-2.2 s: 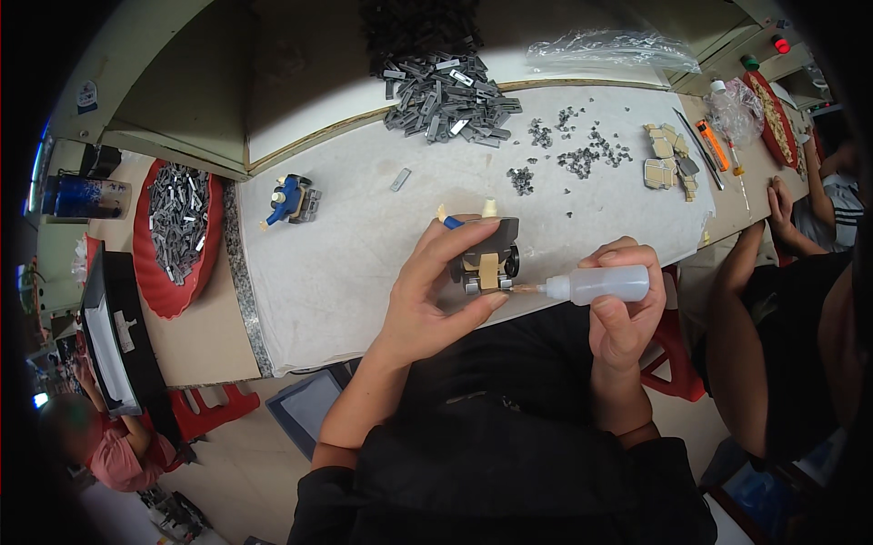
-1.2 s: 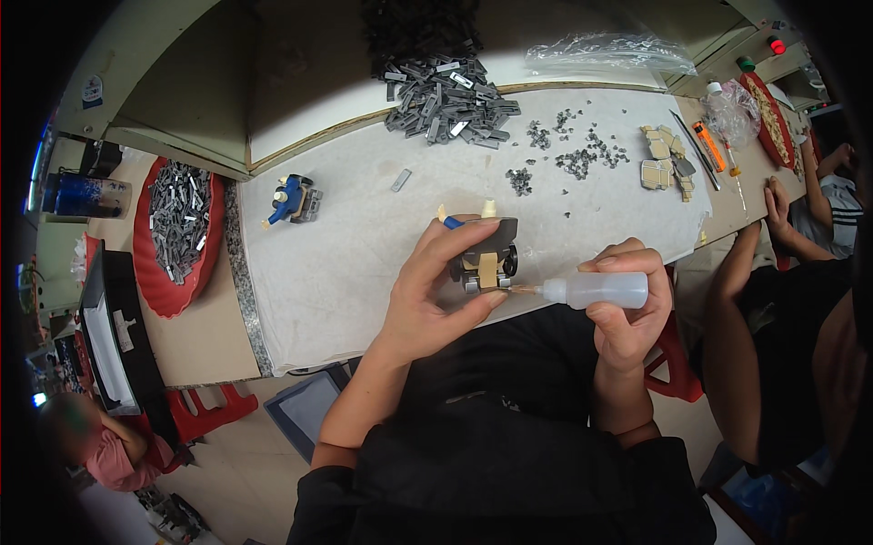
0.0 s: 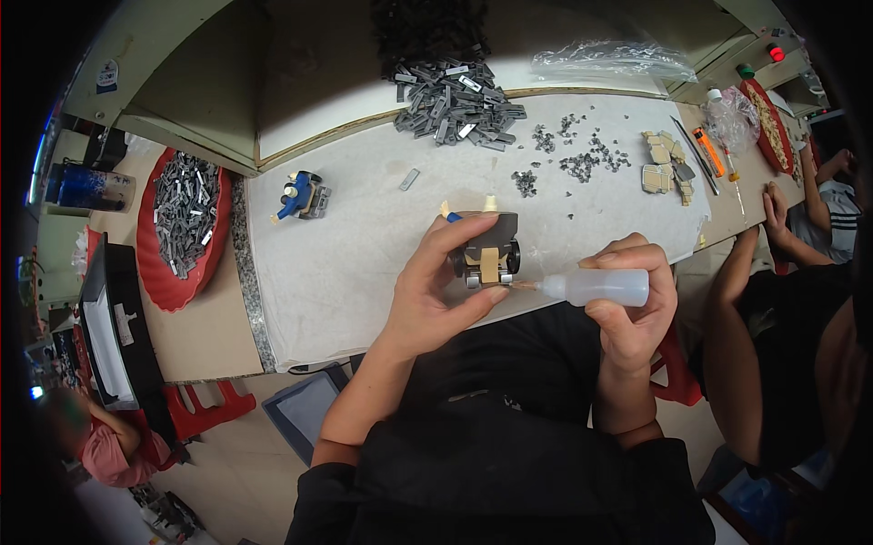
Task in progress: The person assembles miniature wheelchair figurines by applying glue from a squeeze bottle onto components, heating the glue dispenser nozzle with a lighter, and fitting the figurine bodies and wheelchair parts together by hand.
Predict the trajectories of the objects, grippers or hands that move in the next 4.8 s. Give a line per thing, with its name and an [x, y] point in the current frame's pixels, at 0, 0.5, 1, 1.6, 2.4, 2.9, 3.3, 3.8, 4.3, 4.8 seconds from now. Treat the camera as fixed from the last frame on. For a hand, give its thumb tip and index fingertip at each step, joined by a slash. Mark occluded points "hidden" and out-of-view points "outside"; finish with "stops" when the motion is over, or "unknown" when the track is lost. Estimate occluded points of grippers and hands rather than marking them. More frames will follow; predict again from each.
translucent glue squeeze bottle: [600, 287] [638, 256] [617, 210] [586, 223] stops
blue wheelchair figurine: [486, 251] [492, 255] [489, 253] [494, 253] [499, 272] [498, 276] [495, 280] stops
left hand: [500, 296]/[488, 216] [507, 301]/[477, 212] [505, 301]/[477, 207] [508, 301]/[482, 208] [510, 318]/[490, 223] [514, 320]/[491, 228] [513, 323]/[488, 230] [514, 326]/[495, 237] stops
right hand: [582, 306]/[606, 261] [649, 268]/[637, 231] [603, 226]/[627, 196] [587, 239]/[629, 198] [515, 266]/[514, 234] [515, 271]/[516, 241] [512, 273]/[517, 244] stops

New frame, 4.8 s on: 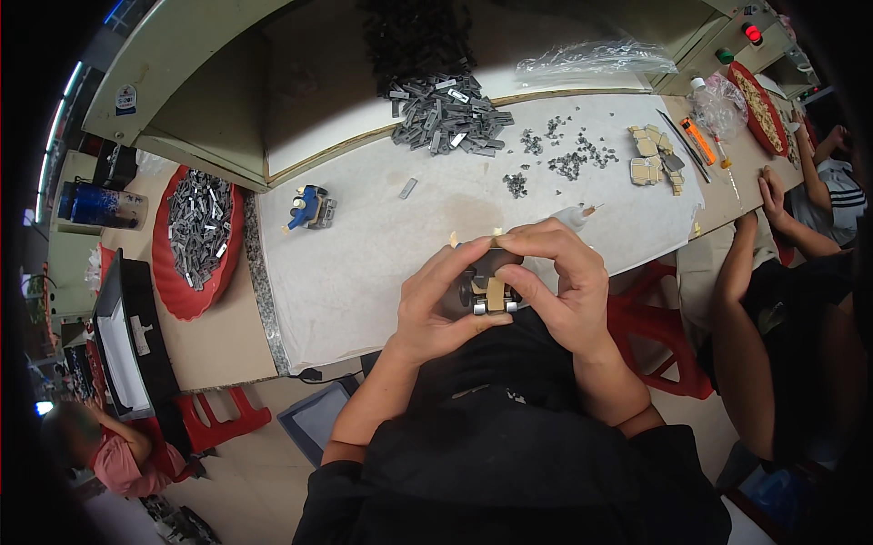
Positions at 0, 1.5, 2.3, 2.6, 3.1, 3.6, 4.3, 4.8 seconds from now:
blue wheelchair figurine: [491, 279] [468, 259] [475, 252] [480, 254] [484, 256] [488, 254] [473, 262] [464, 271]
left hand: [509, 317]/[485, 238] [488, 312]/[441, 212] [499, 276]/[464, 214] [498, 277]/[473, 223] [494, 279]/[480, 226] [489, 276]/[488, 242] [502, 310]/[438, 212] [504, 318]/[437, 221]
right hand: [505, 271]/[507, 244] [494, 276]/[487, 218] [511, 253]/[496, 215] [514, 257]/[503, 218] [512, 254]/[506, 221] [519, 258]/[512, 231] [479, 240]/[477, 214] [471, 237]/[461, 232]

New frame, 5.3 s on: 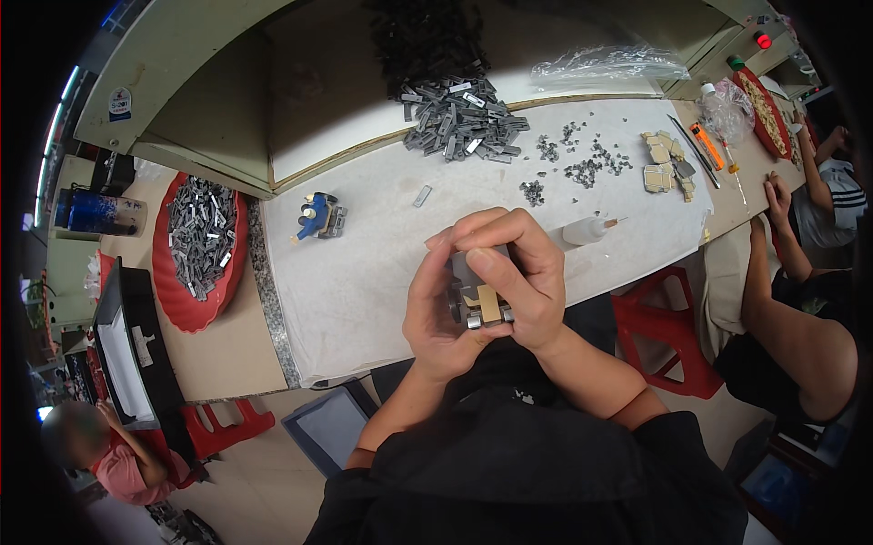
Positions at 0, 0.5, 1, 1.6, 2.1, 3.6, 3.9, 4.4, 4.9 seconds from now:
blue wheelchair figurine: [480, 289] [481, 284] [468, 258] [465, 261] [463, 263] [833, 238] stops
blue wheelchair figurine: [321, 217] [321, 217] [321, 217] [321, 217] [321, 217] [321, 217] [321, 217] [446, 245] [487, 255]
left hand: [515, 337]/[441, 243] [517, 329]/[444, 237] [492, 305]/[439, 216] [482, 312]/[436, 240] [483, 327]/[439, 255] [278, 319]/[251, 282] [315, 222]/[281, 196] [435, 246]/[425, 232] [462, 242]/[457, 220]
right hand: [476, 256]/[466, 250] [479, 250]/[469, 244] [496, 263]/[483, 209] [493, 307]/[497, 240] [496, 314]/[492, 242] [562, 311]/[553, 306] [591, 307]/[587, 299] [592, 273]/[619, 241] [575, 242]/[602, 207]

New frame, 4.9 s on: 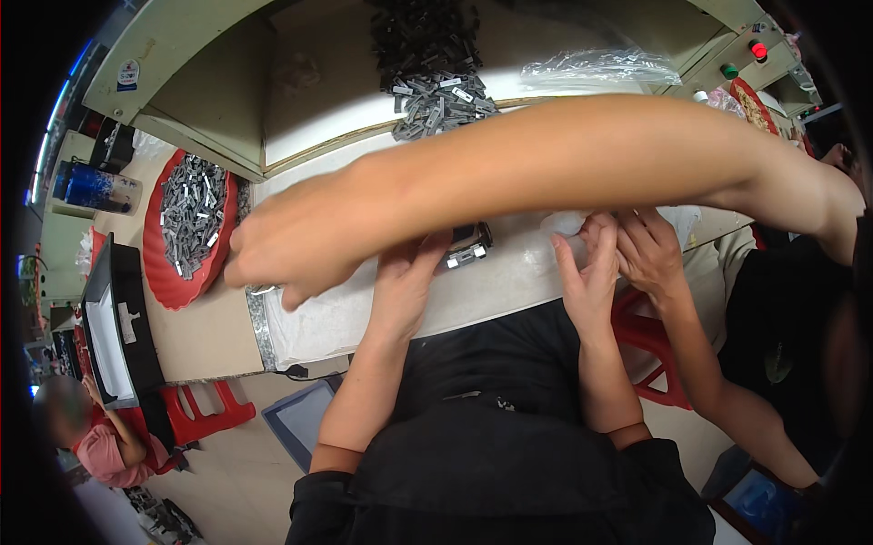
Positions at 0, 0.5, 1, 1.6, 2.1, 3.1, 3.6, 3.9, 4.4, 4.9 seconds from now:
blue wheelchair figurine: [467, 245] [466, 239] [471, 270] [431, 295] [451, 264] [473, 279] [468, 278] [465, 284] [461, 277] [462, 285]
gray and tan backrest piece: hidden hidden hidden hidden hidden [528, 275] [486, 279] [478, 278] [466, 273] [468, 280]
left hand: [442, 231]/[439, 210] [484, 284]/[446, 195] [479, 315]/[451, 223] [453, 341]/[411, 240] [465, 308]/[414, 211] [486, 321]/[461, 237] [484, 317]/[466, 236] [487, 320]/[471, 240] [477, 325]/[453, 235] [478, 330]/[451, 244]
right hand: [557, 239]/[586, 205] [564, 274]/[584, 248] [556, 246]/[569, 210] [560, 239]/[550, 227] [649, 191]/[647, 173] [546, 279]/[547, 249] [502, 274]/[499, 251] [496, 276]/[490, 245] [480, 307]/[464, 240] [476, 308]/[463, 243]

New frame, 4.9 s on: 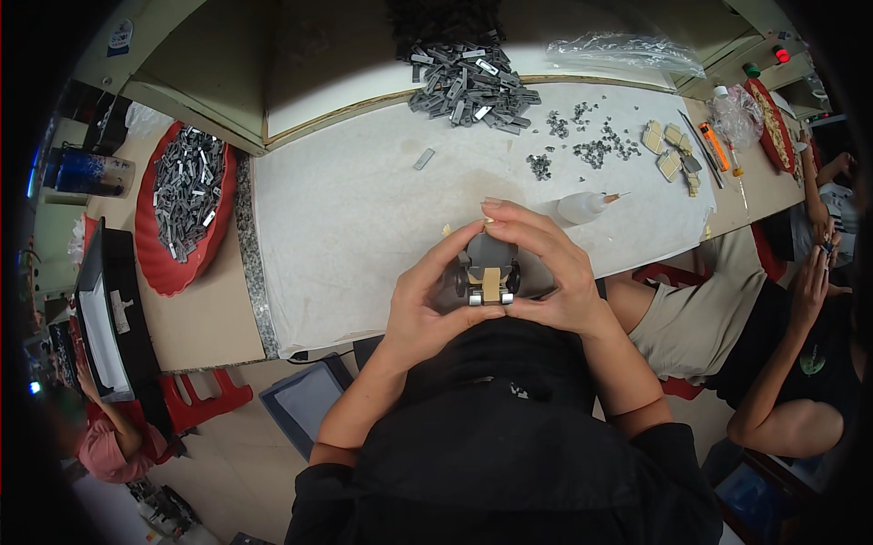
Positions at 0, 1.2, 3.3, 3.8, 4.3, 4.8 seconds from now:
translucent glue squeeze bottle: [580, 207] [580, 207] [583, 290] [573, 292] [547, 316] [548, 315]
blue wheelchair figurine: [488, 268] [486, 280] [458, 244] stops
gray and tan backrest piece: [491, 263] [494, 271] [476, 238] stops
left hand: [499, 315]/[473, 223] [514, 324]/[495, 232] [480, 257]/[468, 202] stops
right hand: [498, 293]/[492, 223] [498, 304]/[505, 226] [562, 306]/[593, 271] [547, 307]/[581, 271] [521, 324]/[556, 298] [517, 325]/[552, 298]

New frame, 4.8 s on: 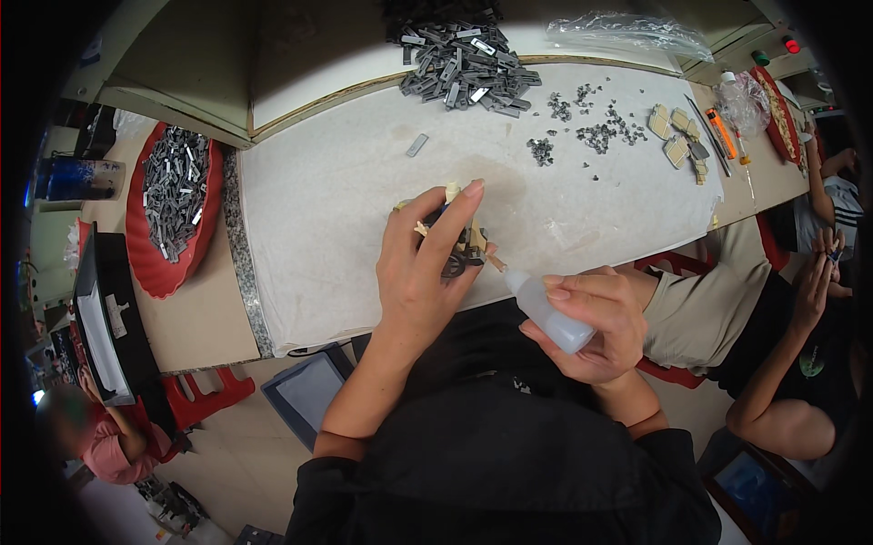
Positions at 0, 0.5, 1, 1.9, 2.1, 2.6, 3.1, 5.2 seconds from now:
translucent glue squeeze bottle: [551, 313] [581, 324] [621, 292] [616, 300] [619, 300] [626, 303] [625, 303] [612, 302]
blue wheelchair figurine: [456, 236] [455, 235] [466, 263] [475, 279] stops
gray and tan backrest piece: [475, 229] [465, 217] [473, 253] [486, 269] [488, 271] [488, 276] [487, 272] [484, 269]
left hand: [481, 247]/[470, 189] [482, 253]/[457, 191] [503, 305]/[461, 212] [511, 334]/[483, 231] [510, 334]/[486, 233] [505, 323]/[501, 253] [504, 330]/[489, 241] [503, 322]/[492, 237]
right hand: [518, 322]/[556, 295] [541, 335]/[589, 303] [616, 311]/[624, 263] [609, 316]/[618, 270] [611, 317]/[619, 271] [619, 325]/[627, 276] [620, 325]/[626, 274] [600, 324]/[615, 270]

